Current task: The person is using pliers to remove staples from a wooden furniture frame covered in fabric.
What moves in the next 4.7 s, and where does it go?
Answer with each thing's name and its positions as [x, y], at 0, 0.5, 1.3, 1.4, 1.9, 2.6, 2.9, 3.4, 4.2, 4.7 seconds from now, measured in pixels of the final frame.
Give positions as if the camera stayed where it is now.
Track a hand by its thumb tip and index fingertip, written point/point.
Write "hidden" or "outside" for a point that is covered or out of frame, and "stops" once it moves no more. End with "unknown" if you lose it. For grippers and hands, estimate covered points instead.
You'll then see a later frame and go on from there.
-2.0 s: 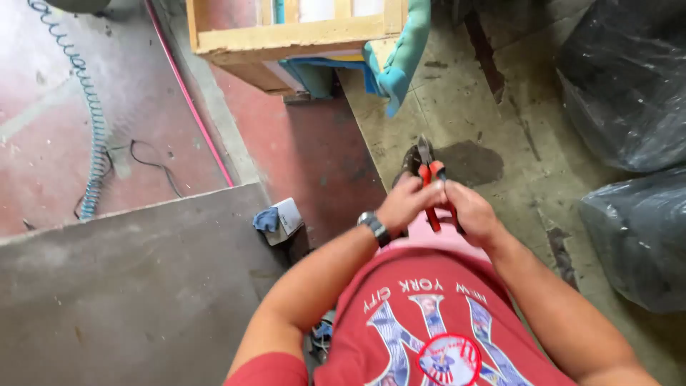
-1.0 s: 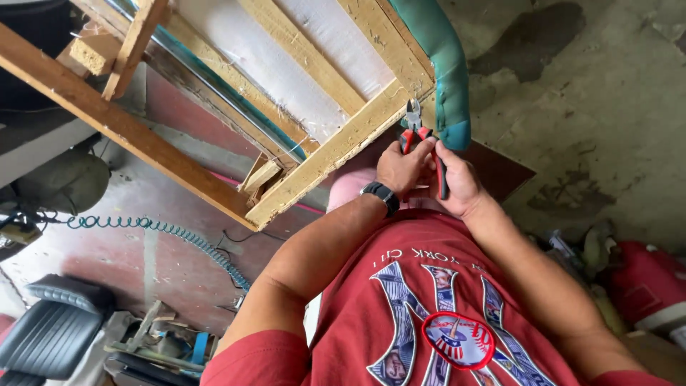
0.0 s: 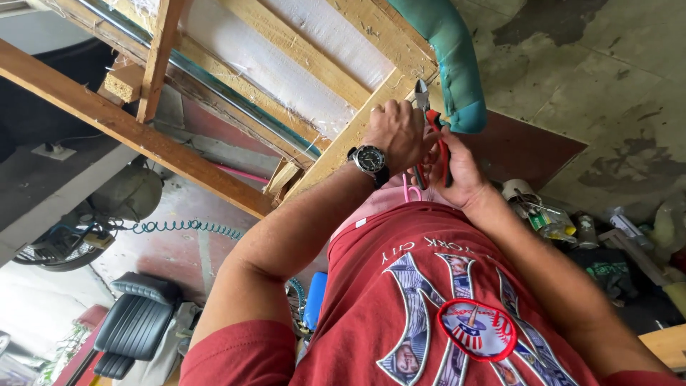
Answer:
red and black cutting pliers: [428, 120] [427, 122] [428, 126] [427, 126] [422, 128] [416, 131] [412, 124] [418, 114] [431, 129] [450, 111]
left hand: [435, 140]/[410, 126] [431, 158]/[418, 140] [418, 165]/[401, 150] [413, 164]/[399, 149] [428, 146]/[410, 157] [437, 141]/[404, 143] [436, 135]/[402, 138] [403, 134]/[382, 135] [451, 127]/[434, 141] [472, 101]/[451, 130]
right hand: [445, 124]/[433, 147] [423, 146]/[423, 153] [427, 158]/[420, 159] [427, 158]/[420, 157] [422, 161]/[415, 158] [417, 165]/[406, 150] [419, 164]/[413, 150] [425, 142]/[404, 139] [443, 156]/[432, 148] [471, 134]/[450, 141]

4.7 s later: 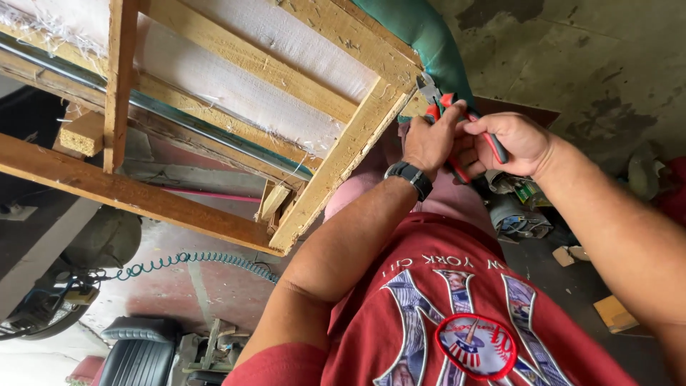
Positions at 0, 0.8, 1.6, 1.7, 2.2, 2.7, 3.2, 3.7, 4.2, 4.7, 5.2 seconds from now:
red and black cutting pliers: [444, 110] [447, 112] [444, 110] [446, 106] [444, 104] [442, 106] [445, 110] [438, 111] [414, 122] [410, 116] [410, 129]
left hand: [470, 102]/[447, 130] [497, 89]/[478, 128] [479, 101]/[467, 117] [481, 91]/[476, 117] [476, 84]/[473, 118] [494, 91]/[476, 124] [476, 108]/[461, 122] [482, 121]/[449, 126] [434, 143]/[404, 139] [414, 131]/[402, 136] [422, 150]/[402, 156]
right hand: [467, 130]/[446, 140] [465, 153]/[460, 150] [465, 135]/[456, 142] [469, 129]/[455, 134] [470, 118]/[455, 138] [458, 138]/[446, 138] [452, 144]/[465, 136] [448, 138]/[447, 137] [414, 163]/[411, 150] [413, 151]/[406, 145] [407, 158]/[407, 159]

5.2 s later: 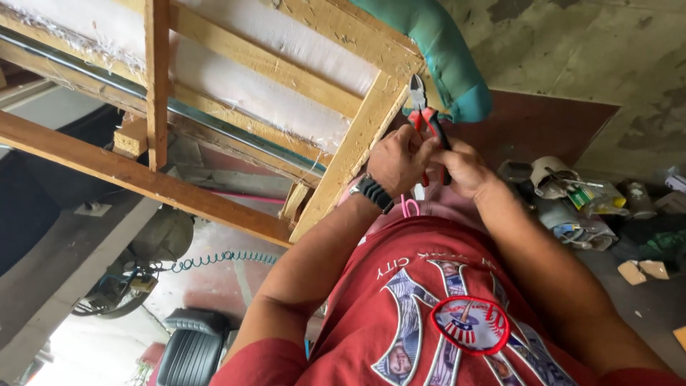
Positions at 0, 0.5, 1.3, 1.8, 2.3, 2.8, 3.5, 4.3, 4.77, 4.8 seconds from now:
red and black cutting pliers: [422, 119] [417, 110] [419, 115] [413, 141] [400, 130] [410, 123] [416, 117] [422, 112] stops
left hand: [435, 141]/[416, 147] [425, 137]/[405, 141] [419, 138]/[411, 147] [433, 131]/[418, 140] [418, 119]/[414, 143] [432, 116]/[419, 139] [435, 111]/[416, 136] [441, 110]/[431, 134] [448, 102]/[440, 133] [450, 103]/[442, 134]
right hand: [420, 149]/[421, 150] [412, 143]/[399, 130] [444, 135]/[442, 116] [425, 160]/[410, 152] [409, 150]/[399, 143] [416, 142]/[405, 130] [420, 153]/[417, 151] [446, 115]/[419, 140] [450, 101]/[421, 126] [449, 97]/[419, 122]

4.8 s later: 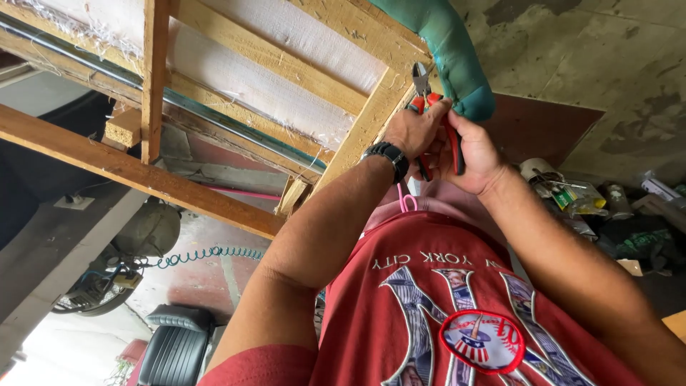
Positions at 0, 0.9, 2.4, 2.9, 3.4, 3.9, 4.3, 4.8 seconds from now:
red and black cutting pliers: [428, 106] [453, 96] [455, 92] [443, 119] [428, 106] [429, 101] [437, 103] [428, 106]
left hand: [455, 103]/[444, 134] [468, 125]/[444, 144] [470, 88]/[468, 127] [452, 150]/[434, 142] [452, 107]/[425, 127] [465, 104]/[442, 130] [479, 98]/[458, 129] [453, 100]/[435, 131]
right hand: [452, 97]/[422, 121] [478, 131]/[481, 118] [477, 122]/[476, 130] [464, 147]/[468, 125] [444, 126]/[426, 136] [437, 112]/[422, 124] [438, 131]/[440, 131] [439, 132]/[423, 135]

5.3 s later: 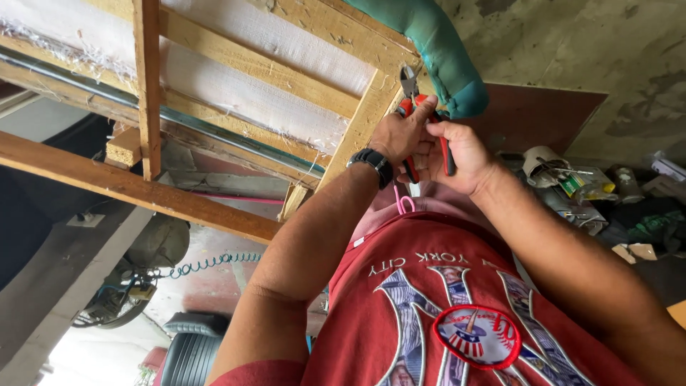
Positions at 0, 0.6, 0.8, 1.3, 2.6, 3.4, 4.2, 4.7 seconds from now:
red and black cutting pliers: [416, 107] [426, 106] [435, 105] [443, 94] [425, 104] [394, 105] [498, 84] [481, 97]
left hand: [442, 97]/[429, 132] [453, 96]/[434, 128] [461, 91]/[448, 124] [462, 97]/[447, 110] [453, 110]/[429, 130] [435, 188]/[411, 190] [411, 64]/[412, 66] unknown
right hand: [430, 127]/[409, 134] [429, 136]/[425, 138] [446, 133]/[438, 135] [458, 118]/[471, 102] [435, 134]/[429, 132] [424, 123]/[420, 122] [490, 130]/[472, 103] [479, 137]/[456, 107]

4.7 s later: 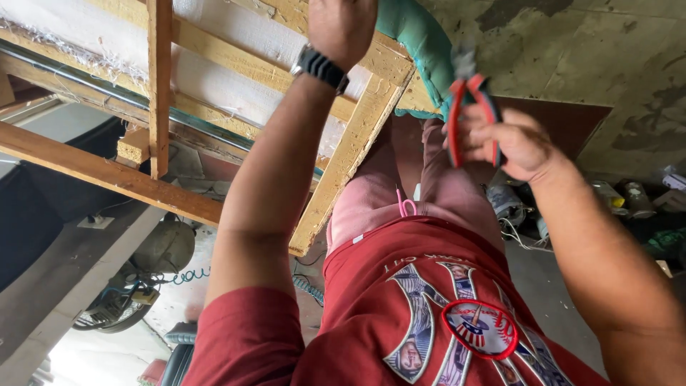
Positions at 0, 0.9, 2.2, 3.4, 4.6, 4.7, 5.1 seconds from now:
red and black cutting pliers: [469, 92] [433, 116] [386, 149] [416, 116] [400, 111] [392, 109] [392, 97]
right hand: [469, 131]/[447, 104] [443, 146]/[428, 135] [394, 155]/[398, 158] [427, 138]/[413, 132] [413, 131]/[391, 126] [409, 131]/[389, 130] [406, 114]/[383, 121]

